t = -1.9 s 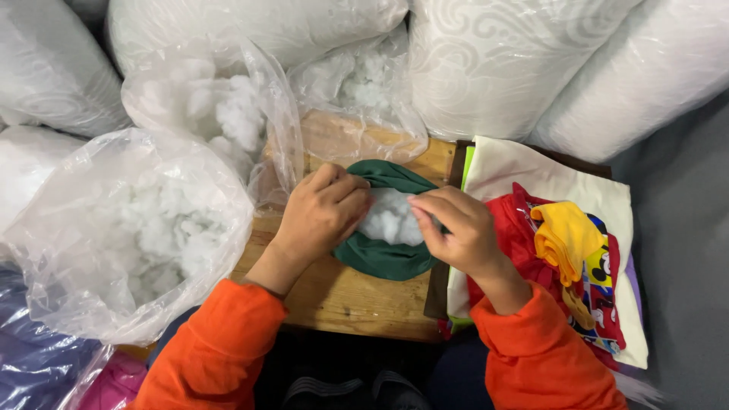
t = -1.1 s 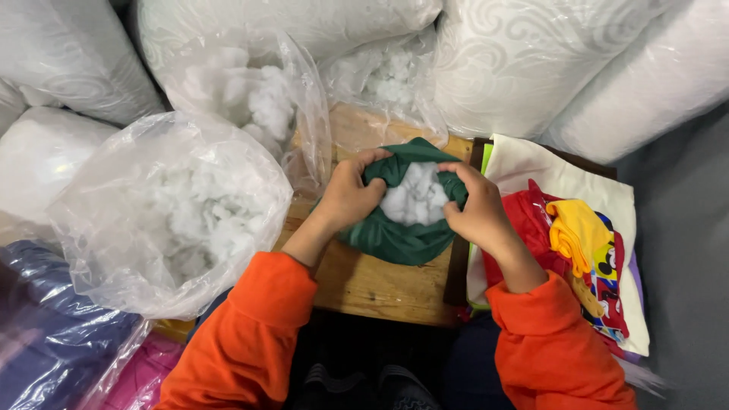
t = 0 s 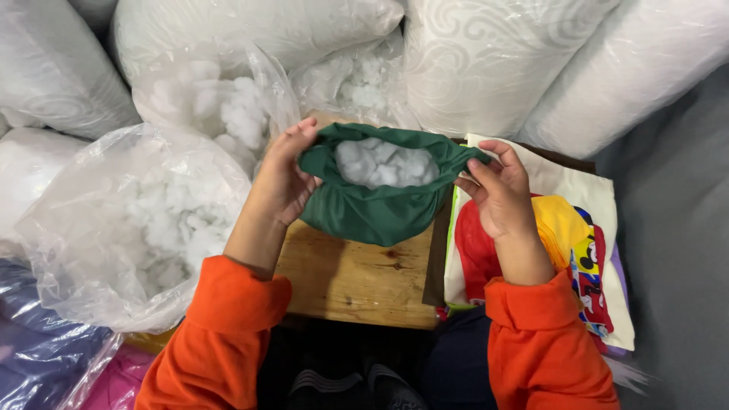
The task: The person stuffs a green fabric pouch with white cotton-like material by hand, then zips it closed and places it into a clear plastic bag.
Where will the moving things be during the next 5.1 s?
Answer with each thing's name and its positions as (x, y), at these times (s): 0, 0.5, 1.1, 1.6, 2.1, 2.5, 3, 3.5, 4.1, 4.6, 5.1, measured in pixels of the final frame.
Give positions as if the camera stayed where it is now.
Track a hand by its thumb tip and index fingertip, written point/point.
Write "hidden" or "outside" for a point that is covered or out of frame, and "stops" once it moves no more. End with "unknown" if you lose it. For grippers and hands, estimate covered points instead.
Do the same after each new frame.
green fabric pouch: (382, 184) (393, 202) (429, 206) (374, 205) (383, 200) (361, 196) (362, 193) (364, 195) (378, 191) (390, 197) (410, 153)
left hand: (315, 132)/(313, 123) (367, 148)/(357, 131) (365, 187)/(383, 169) (304, 155)/(333, 140) (375, 193)/(403, 150) (446, 209)/(447, 206) (449, 202)/(435, 211) (443, 198)/(428, 209) (439, 189)/(426, 204) (336, 136)/(330, 151) (313, 144)/(301, 167)
right hand: (470, 163)/(480, 146) (498, 165)/(472, 166) (511, 184)/(520, 175) (451, 221)/(443, 192) (453, 199)/(457, 191) (446, 206)/(447, 197) (445, 202)/(442, 204) (448, 218)/(444, 217) (437, 215)/(450, 204) (467, 212)/(474, 216) (501, 192)/(506, 193)

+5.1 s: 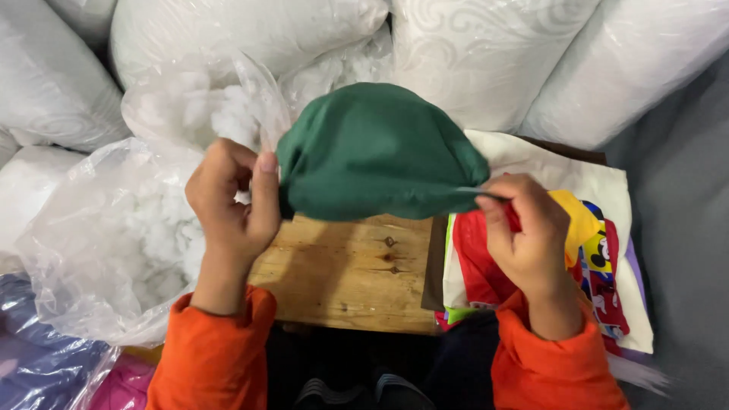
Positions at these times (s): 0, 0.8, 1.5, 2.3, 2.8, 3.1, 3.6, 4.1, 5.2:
green fabric pouch: (378, 157) (361, 220) (362, 220) (364, 213) (364, 214) (369, 215) (388, 188) (381, 187) (372, 204)
left hand: (272, 153)/(263, 177) (358, 198)/(361, 153) (373, 240)/(366, 185) (373, 197)/(364, 156) (374, 215)/(372, 180) (341, 154)/(295, 152) (332, 224)/(346, 194) (319, 208)/(326, 214) (376, 207)/(375, 169)
right hand: (480, 193)/(486, 194) (370, 189)/(376, 148) (374, 223)/(366, 182) (382, 191)/(385, 152) (373, 217)/(369, 186) (416, 153)/(430, 152) (447, 193)/(449, 169) (440, 255)/(442, 227) (381, 213)/(378, 169)

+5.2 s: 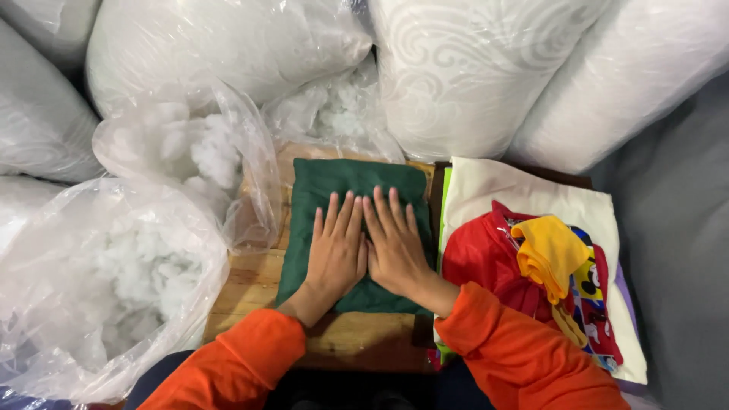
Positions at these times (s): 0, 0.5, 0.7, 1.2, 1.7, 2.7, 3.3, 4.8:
green fabric pouch: (359, 236) (358, 234) (356, 239) (355, 235) (356, 237) (374, 207) (354, 249) (351, 255)
left hand: (363, 239)/(361, 200) (363, 243)/(356, 205) (362, 233)/(357, 192) (359, 241)/(347, 198) (356, 239)/(356, 197) (288, 222)/(295, 201) (351, 249)/(352, 215) (318, 252)/(299, 206)
right hand: (368, 244)/(364, 200) (356, 249)/(356, 209) (358, 238)/(366, 194) (360, 248)/(364, 198) (355, 248)/(358, 204) (452, 236)/(470, 225) (351, 257)/(356, 213) (377, 274)/(421, 218)

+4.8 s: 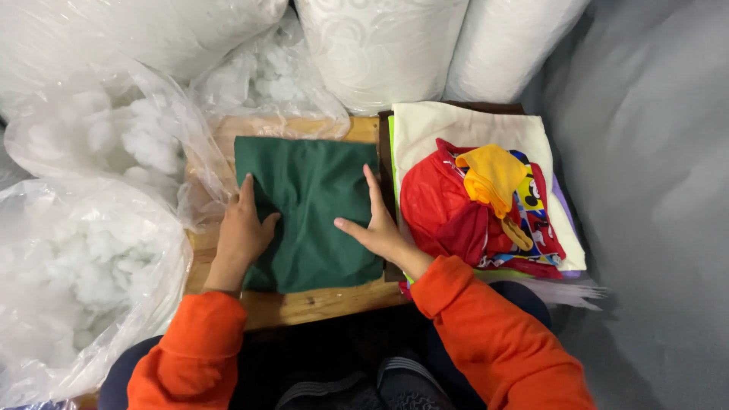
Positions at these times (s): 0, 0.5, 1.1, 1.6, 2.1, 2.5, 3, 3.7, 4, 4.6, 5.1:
green fabric pouch: (310, 213) (311, 192) stops
stack of colorful fabric covers: (478, 191) (478, 191) (478, 188) (474, 187) (474, 184) (486, 192) (491, 196) (491, 182) (490, 180) (490, 182) (492, 189)
left hand: (278, 217)/(248, 176) (334, 226)/(325, 191) (336, 222)/(338, 187) (392, 274)/(399, 264) (399, 247)/(396, 242) (416, 247)/(398, 232) (441, 190)/(439, 195) (422, 211)/(430, 201) (448, 245)/(443, 218) (468, 233)/(461, 236) (461, 217)/(454, 220)
right hand: (335, 221)/(367, 161) (390, 245)/(390, 228) (476, 214)/(458, 212) (427, 281)/(411, 249) (495, 194)/(499, 153) (456, 240)/(453, 231) (460, 218)/(457, 204) (480, 209)/(484, 201) (479, 210)/(483, 198) (477, 211)/(483, 199) (471, 251)/(480, 193)

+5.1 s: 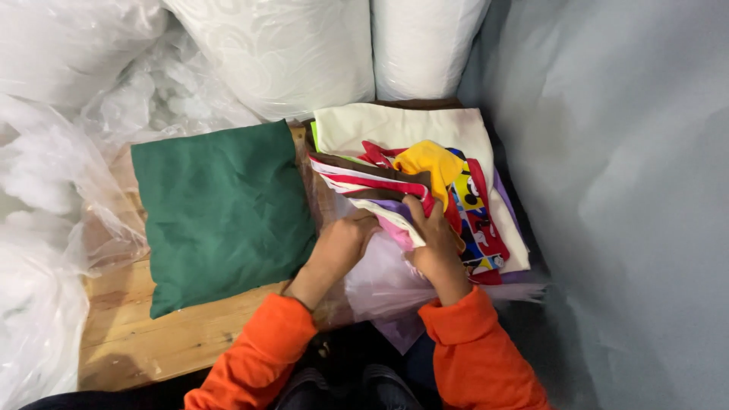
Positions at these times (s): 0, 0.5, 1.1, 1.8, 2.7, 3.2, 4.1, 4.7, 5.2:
green fabric pouch: (223, 214) (223, 214) (223, 214) (223, 214) (223, 214) (223, 214) (223, 214) (242, 179) (255, 212)
clear plastic zip bag: (374, 268) (231, 255) (196, 240) (190, 231) (203, 227) (164, 210) outside outside (55, 211)
stack of colorful fabric covers: (419, 191) (420, 198) (394, 198) stops
left hand: (383, 227)/(379, 229) (156, 232)/(165, 224) (141, 258)/(147, 255) (232, 319)/(231, 270) (258, 288)/(256, 286) (222, 242)/(211, 229) outside (91, 235)/(79, 192) (169, 234)/(159, 188)
right hand: (405, 260)/(406, 198) (385, 276)/(389, 223) (271, 227)/(281, 165) (275, 237)/(286, 229) (282, 218)/(280, 189) (211, 266)/(239, 239) (165, 227)/(236, 155) (273, 170)/(250, 144) (282, 234)/(234, 200)

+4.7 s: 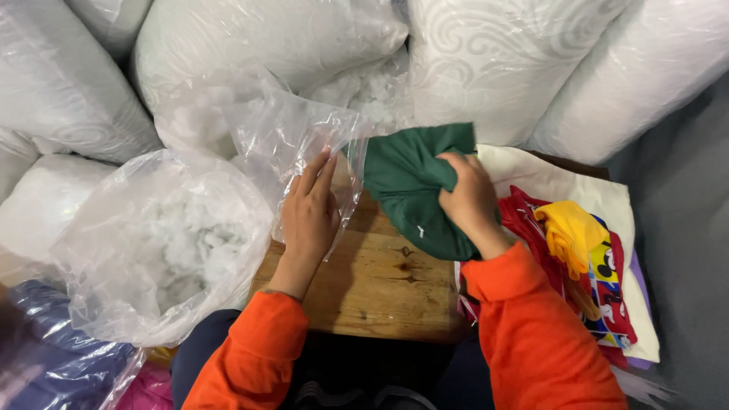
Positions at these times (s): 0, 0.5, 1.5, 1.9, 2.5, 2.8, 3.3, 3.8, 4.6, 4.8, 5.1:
green fabric pouch: (424, 186) (461, 219) (398, 264) (398, 278) (408, 265) (407, 249) (412, 247) (414, 255) (435, 227) (437, 236) (454, 230)
clear plastic zip bag: (302, 148) (314, 168) (309, 168) (345, 161) (379, 133) (376, 123) (388, 146) (366, 152) (398, 155) (386, 159) (383, 171)
left hand: (322, 195)/(334, 160) (363, 213)/(373, 173) (360, 230)/(374, 178) (376, 230)/(404, 183) (394, 231)/(425, 211) (391, 240)/(440, 220) (410, 211)/(368, 190) (397, 200)/(366, 200) (381, 224)/(377, 194) (393, 236)/(381, 201) (406, 262)/(405, 252)
right hand: (448, 186)/(438, 158) (463, 245)/(447, 204) (397, 209)/(403, 190) (401, 226)/(388, 218) (432, 209)/(432, 200) (438, 209)/(432, 176) (434, 200)/(436, 187) (384, 261)/(398, 219) (450, 202)/(445, 190) (450, 205)/(444, 193) (456, 208)/(448, 193)

